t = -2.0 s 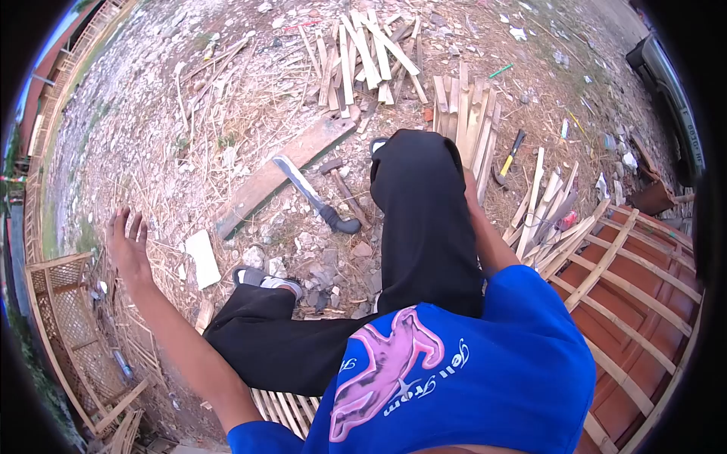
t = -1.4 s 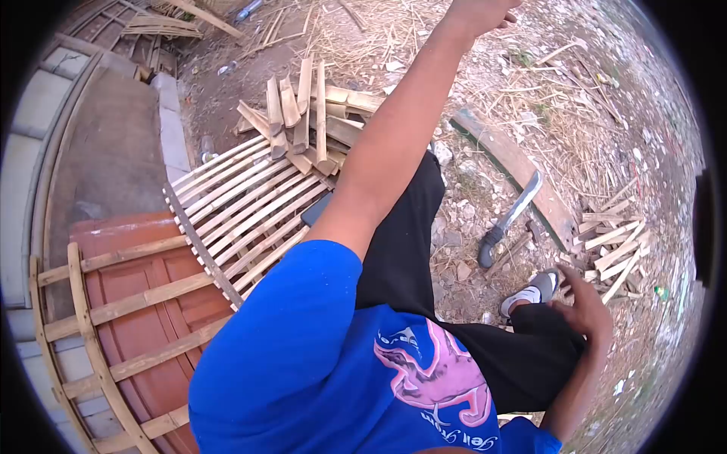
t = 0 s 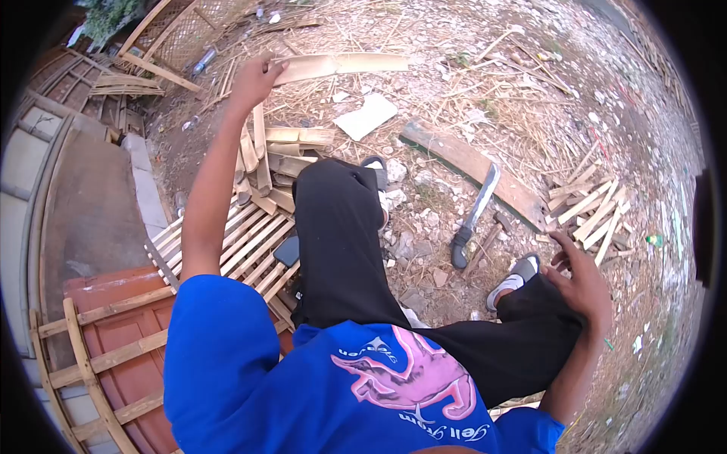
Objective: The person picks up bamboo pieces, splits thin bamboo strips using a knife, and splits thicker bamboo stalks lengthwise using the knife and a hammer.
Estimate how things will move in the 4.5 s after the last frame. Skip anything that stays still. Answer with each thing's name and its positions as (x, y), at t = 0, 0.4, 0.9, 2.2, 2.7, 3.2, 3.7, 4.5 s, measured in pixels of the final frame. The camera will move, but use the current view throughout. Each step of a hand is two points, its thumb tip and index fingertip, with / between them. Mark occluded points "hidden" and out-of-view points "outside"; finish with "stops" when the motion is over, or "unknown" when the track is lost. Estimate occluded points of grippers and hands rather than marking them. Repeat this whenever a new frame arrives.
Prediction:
wide split bamboo piece: (338, 64) (480, 117) (509, 131) (507, 109) (512, 118) (512, 122) (511, 122) (514, 129)
machete with black handle: (476, 213) (476, 213) (476, 213) (490, 203) (563, 131) (532, 126) (527, 125) (534, 130)
left hand: (283, 63)/(277, 58) (476, 89)/(480, 81) (510, 98)/(512, 86) (509, 84)/(501, 74) (519, 95)/(512, 81) (519, 100)/(513, 87) (516, 100)/(511, 88) (533, 125)/(522, 108)
right hand: (546, 274)/(554, 236) (535, 277)/(542, 243) (520, 243)/(523, 218) (471, 227)/(486, 236) (527, 169)/(539, 161) (503, 171)/(516, 160) (499, 169)/(511, 158) (502, 174)/(512, 168)

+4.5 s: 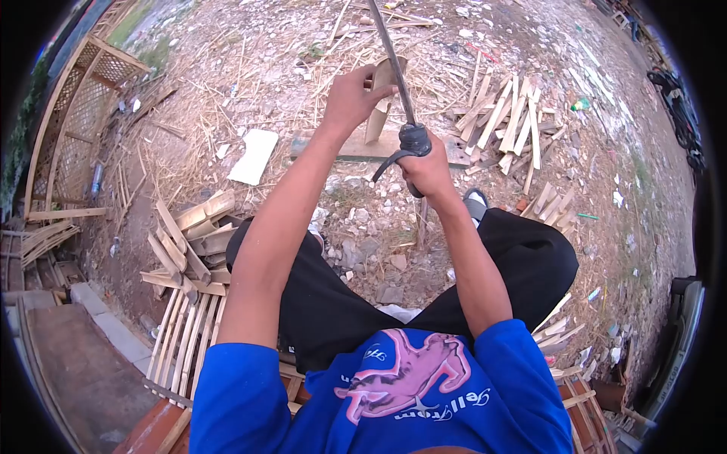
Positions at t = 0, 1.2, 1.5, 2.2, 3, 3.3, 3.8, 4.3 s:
wide split bamboo piece: (382, 102) (388, 122) (400, 79) (399, 108) (402, 108) (420, 80) (398, 107) (393, 114)
machete with black handle: (402, 91) (401, 109) (424, 94) (415, 105) (421, 110) (442, 93) (414, 101) (419, 107)
left hand: (398, 88)/(380, 77) (400, 112)/(383, 106) (412, 67)/(395, 58) (413, 99)/(403, 90) (414, 92)/(406, 90) (438, 68)/(429, 54) (412, 102)/(398, 89) (403, 108)/(391, 105)
right hand: (391, 155)/(398, 142) (390, 167)/(397, 155) (398, 145)/(411, 132) (404, 162)/(411, 153) (407, 162)/(415, 153) (411, 148)/(424, 141) (398, 157)/(405, 151) (412, 165)/(419, 158)

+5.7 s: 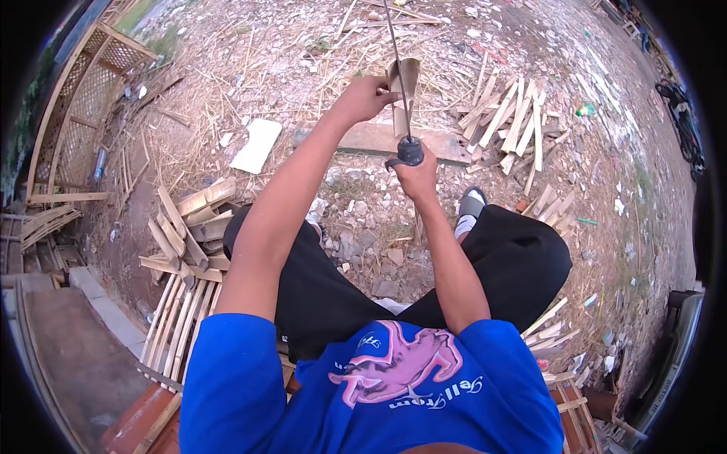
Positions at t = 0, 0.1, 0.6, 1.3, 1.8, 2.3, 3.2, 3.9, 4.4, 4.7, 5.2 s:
wide split bamboo piece: (402, 100) (403, 97) (407, 103) (405, 101) (411, 99) (409, 78) (429, 65) (399, 93) (409, 96) stops
machete with black handle: (406, 108) (409, 104) (429, 110) (418, 109) (426, 109) (420, 101) (441, 97) (406, 113) (428, 115) (431, 115) (435, 117)
left hand: (402, 102)/(389, 91) (401, 93)/(388, 90) (399, 96)/(390, 96) (411, 95)/(387, 95) (383, 123)/(385, 91) (414, 84)/(406, 78) (380, 109)/(378, 81) (399, 97)/(388, 94) (409, 99)/(394, 98) (408, 102)/(393, 101) (411, 104)/(400, 98)
right hand: (390, 159)/(399, 150) (395, 157)/(403, 147) (432, 168)/(433, 156) (404, 158)/(412, 149) (406, 155)/(411, 151) (401, 149)/(412, 144) (406, 140)/(415, 136) (395, 160)/(400, 151) (429, 165)/(427, 153) (441, 163)/(438, 150) (443, 160)/(440, 151)

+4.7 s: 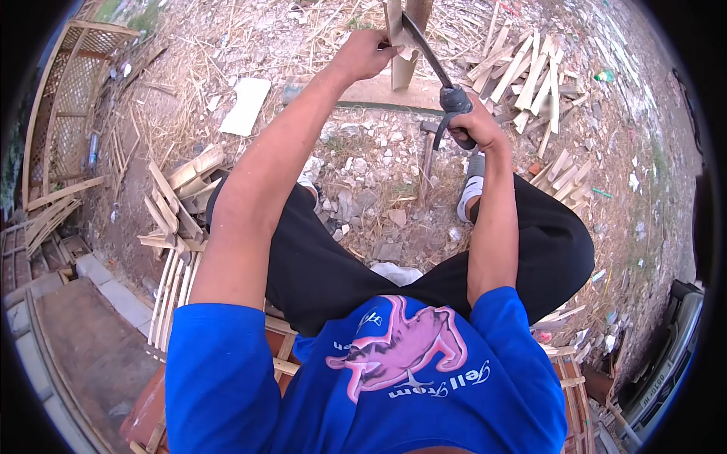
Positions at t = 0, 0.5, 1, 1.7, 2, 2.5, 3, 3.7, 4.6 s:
wide split bamboo piece: (407, 48) (406, 49) (399, 48) (404, 47) (401, 39) (379, 25) (397, 26) (389, 27) (400, 33)
machete with black handle: (435, 66) (440, 68) (407, 79) (400, 75) (382, 56) (351, 40) (376, 34) (372, 30) (382, 35)
hammer with wooden handle: (427, 159) (427, 159) (427, 159) (427, 159) (427, 159) (429, 155) (433, 148) (526, 7) outside
left hand: (406, 50)/(388, 50) (410, 53)/(396, 46) (403, 55)/(383, 53) (375, 59)/(361, 49) (379, 103)/(360, 92) (354, 93)/(333, 73) (370, 88)/(354, 71) (362, 87)/(347, 68) (377, 85)/(358, 66)
right hand: (447, 123)/(444, 108) (450, 119)/(446, 109) (387, 130)/(395, 121) (366, 130)/(390, 113) (345, 125)/(371, 98) (415, 186)/(434, 184) (420, 169)/(426, 174) (532, 54)/(548, 59) (501, 26)/(515, 45)

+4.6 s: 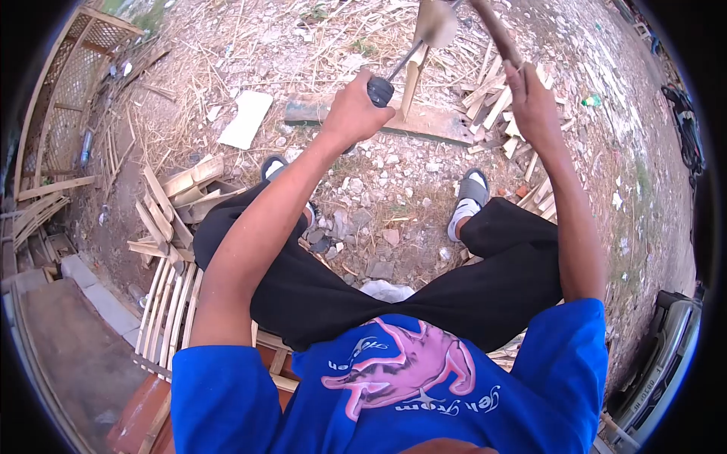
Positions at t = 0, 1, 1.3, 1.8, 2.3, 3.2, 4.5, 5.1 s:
wide split bamboo piece: (416, 66) (387, 56) (353, 53) (365, 41) (383, 68) (404, 85) (414, 85) (406, 83)
machete with black handle: (400, 66) (362, 53) (351, 64) (394, 58) (424, 81) (446, 102) (406, 116) (407, 112)
hammer with wooden handle: (498, 32) (480, 54) (450, 126) (409, 202) stops
left hand: (392, 113)/(374, 92) (362, 98)/(347, 87) (395, 91)/(363, 80) (441, 89)/(385, 74) (387, 15)/outside (410, 65)/(396, 49) (415, 45)/(399, 36) (399, 46)/(387, 41)
right hand: (507, 67)/(517, 83) (495, 88)/(507, 99) (462, 154)/(475, 150) (446, 119)/(434, 129) (445, 96)/(444, 109) (456, 120)/(464, 134) (392, 138)/(400, 144) (401, 134)/(409, 140)

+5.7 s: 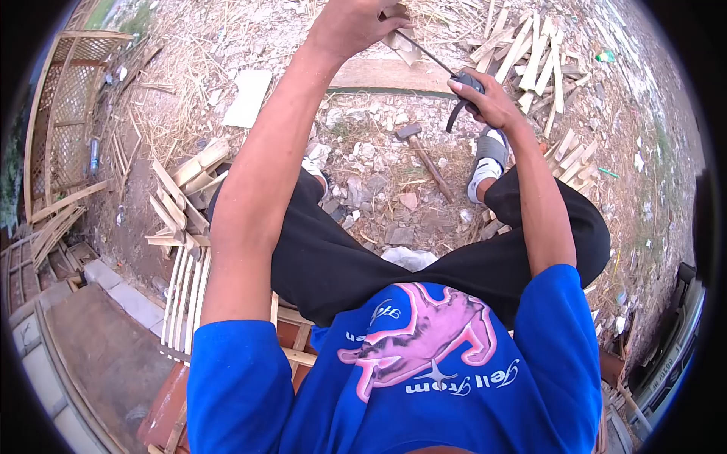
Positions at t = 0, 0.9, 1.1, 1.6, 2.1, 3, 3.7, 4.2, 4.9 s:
wide split bamboo piece: (401, 43) outside outside outside (399, 12) (420, 24) (360, 36) (356, 39) (390, 16)
machete with black handle: (441, 66) (451, 21) (452, 18) outside (420, 27) (438, 37) (392, 54) (383, 65) (404, 43)
left hand: (407, 20)/(390, 14) outside outside outside outside unknown
right hand: (451, 83)/(461, 95) (426, 61)/(447, 60) (427, 74)/(443, 66) (433, 42)/(450, 36) (416, 74)/(423, 69) (423, 82)/(431, 81) (387, 100)/(397, 88) (377, 104)/(389, 95) (402, 91)/(409, 83)

